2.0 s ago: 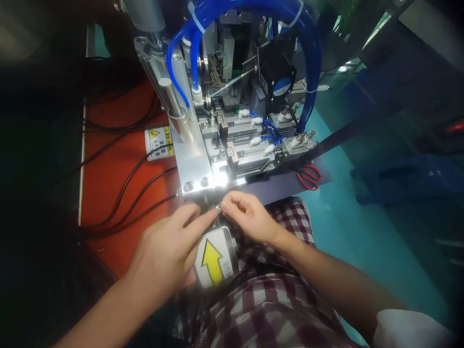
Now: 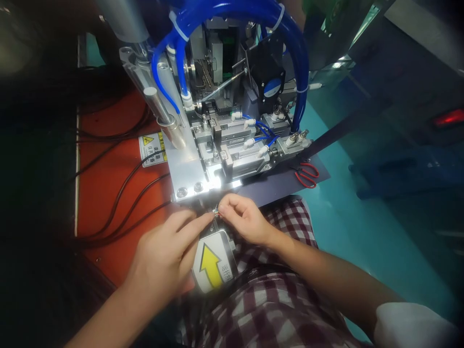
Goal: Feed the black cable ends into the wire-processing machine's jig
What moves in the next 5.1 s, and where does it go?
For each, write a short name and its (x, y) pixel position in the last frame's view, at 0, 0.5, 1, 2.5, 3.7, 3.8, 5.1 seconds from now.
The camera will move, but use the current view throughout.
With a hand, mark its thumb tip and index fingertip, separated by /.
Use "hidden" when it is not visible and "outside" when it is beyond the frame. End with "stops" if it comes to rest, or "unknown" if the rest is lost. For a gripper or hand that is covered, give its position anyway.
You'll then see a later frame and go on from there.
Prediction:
right hand: (216, 206)/(225, 218) (216, 207)/(225, 218) (218, 210)/(224, 219) (224, 215)/(226, 216) (218, 209)/(224, 213) stops

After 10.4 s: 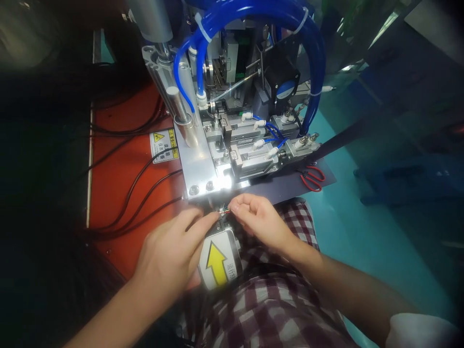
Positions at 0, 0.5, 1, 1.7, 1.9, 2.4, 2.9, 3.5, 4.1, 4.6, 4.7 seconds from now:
black cable with stripped end: (221, 212) (220, 213) (221, 212) (221, 213) (221, 211) (220, 212) (221, 214) (215, 215) (186, 231) (183, 230) (184, 228)
left hand: (202, 228)/(214, 216) (204, 229)/(214, 216) (203, 229)/(214, 216) (203, 229)/(214, 216) (202, 229)/(214, 216) (203, 229)/(214, 216) (202, 229)/(215, 216) (191, 226)/(210, 219) (175, 246)/(176, 234) (153, 247)/(176, 232) (153, 248)/(176, 232)

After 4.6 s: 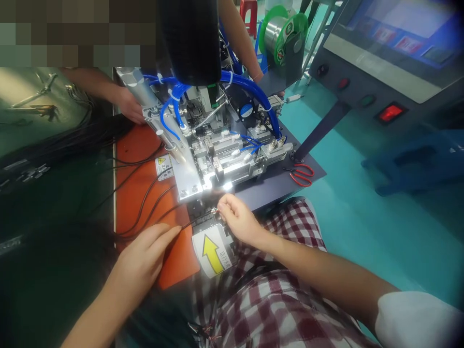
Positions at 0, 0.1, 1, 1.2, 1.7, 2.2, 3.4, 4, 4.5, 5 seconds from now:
black cable with stripped end: (183, 227) (183, 226) (176, 209) (173, 207) (168, 202) (158, 220) hidden hidden hidden hidden
black cable with stripped end: hidden hidden hidden hidden hidden (165, 278) (149, 219) (163, 220) stops
bundle of black labeled cables: hidden hidden (1, 240) (1, 240) (1, 240) (1, 240) outside (33, 232) stops
left hand: (161, 242)/(178, 230) (161, 243)/(178, 230) (164, 224)/(178, 216) (162, 212)/(174, 208) (175, 206)/(171, 202) (149, 260)/(162, 250) (78, 228)/(78, 204) (209, 247)/(211, 251) (206, 237)/(210, 241) (203, 231)/(203, 241)
right hand: (221, 204)/(225, 213) (223, 201)/(226, 211) (252, 222)/(260, 232) (248, 233)/(258, 241) (202, 336)/(199, 335) (192, 311)/(209, 331) (217, 276)/(229, 300) (213, 240)/(218, 241) (219, 225)/(218, 229) (210, 229)/(212, 231)

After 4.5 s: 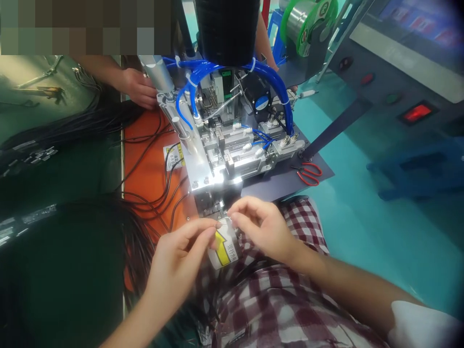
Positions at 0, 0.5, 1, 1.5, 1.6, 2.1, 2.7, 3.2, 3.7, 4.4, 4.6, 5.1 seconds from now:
left hand: (217, 229)/(219, 233) (214, 223)/(213, 233) (217, 228)/(215, 232) (224, 237)/(222, 237) (223, 234)/(220, 238) (212, 221)/(208, 235) (210, 222)/(207, 221) (210, 222)/(209, 228) (215, 225)/(209, 226) (215, 224)/(209, 226) (218, 226)/(214, 232) (219, 225)/(214, 237)
right hand: (229, 218)/(229, 222) (221, 222)/(222, 223) (221, 222)/(221, 227) (225, 226)/(230, 234) (221, 228)/(227, 234) (216, 223)/(216, 226) (213, 222)/(216, 228) (212, 224)/(214, 230) (215, 221)/(220, 225) (218, 221)/(221, 227) stops

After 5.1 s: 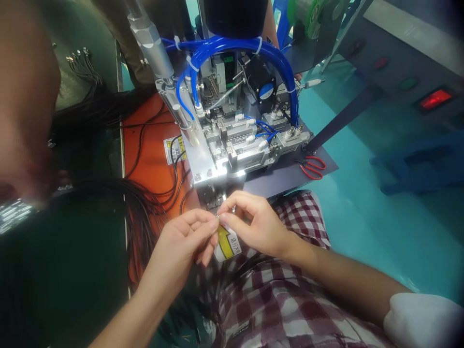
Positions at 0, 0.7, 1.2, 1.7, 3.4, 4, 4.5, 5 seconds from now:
black cable with stripped end: (183, 201) (182, 202) (171, 238) (172, 238) hidden hidden (169, 232) (173, 234)
bundle of black labeled cables: (65, 191) (65, 191) (44, 192) (43, 168) (24, 176) stops
bundle of black labeled cables: (72, 124) (72, 124) (72, 124) (72, 124) outside outside outside outside
left hand: (223, 218)/(217, 230) (223, 217)/(218, 227) (47, 204)/(27, 186) (28, 188)/(9, 187) outside outside (10, 283)/outside outside
right hand: (223, 216)/(222, 220) (223, 218)/(225, 224) (224, 221)/(231, 233) (227, 222)/(234, 235) unknown

